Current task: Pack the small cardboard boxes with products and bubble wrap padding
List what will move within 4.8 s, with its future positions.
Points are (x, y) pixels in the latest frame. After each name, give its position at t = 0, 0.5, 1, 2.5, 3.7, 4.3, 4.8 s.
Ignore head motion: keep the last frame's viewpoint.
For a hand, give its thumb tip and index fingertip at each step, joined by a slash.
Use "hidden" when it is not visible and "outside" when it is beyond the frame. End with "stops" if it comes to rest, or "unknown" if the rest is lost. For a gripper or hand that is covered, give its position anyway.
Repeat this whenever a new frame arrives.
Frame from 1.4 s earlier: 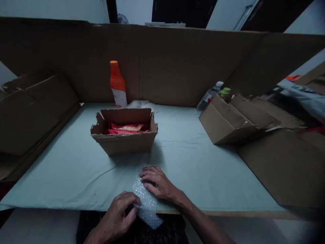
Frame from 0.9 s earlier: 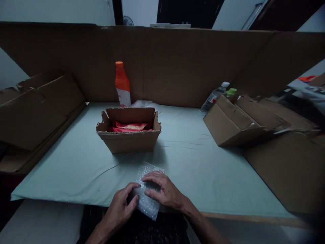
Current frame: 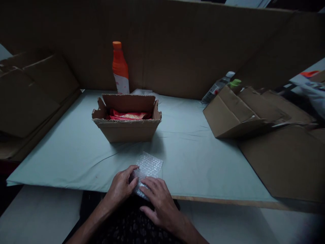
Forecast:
clear bubble wrap sheet: (147, 174) (145, 173) (148, 171) (149, 168) stops
left hand: (135, 178)/(139, 168) (129, 183)/(134, 170) (138, 176)/(143, 170) (140, 168)/(144, 167) (141, 166)/(145, 163) (141, 166)/(145, 165) (140, 167)/(147, 160)
right hand: (144, 206)/(138, 189) (147, 192)/(141, 187) (155, 184)/(150, 177) (155, 178)/(152, 169) (152, 173)/(152, 168) stops

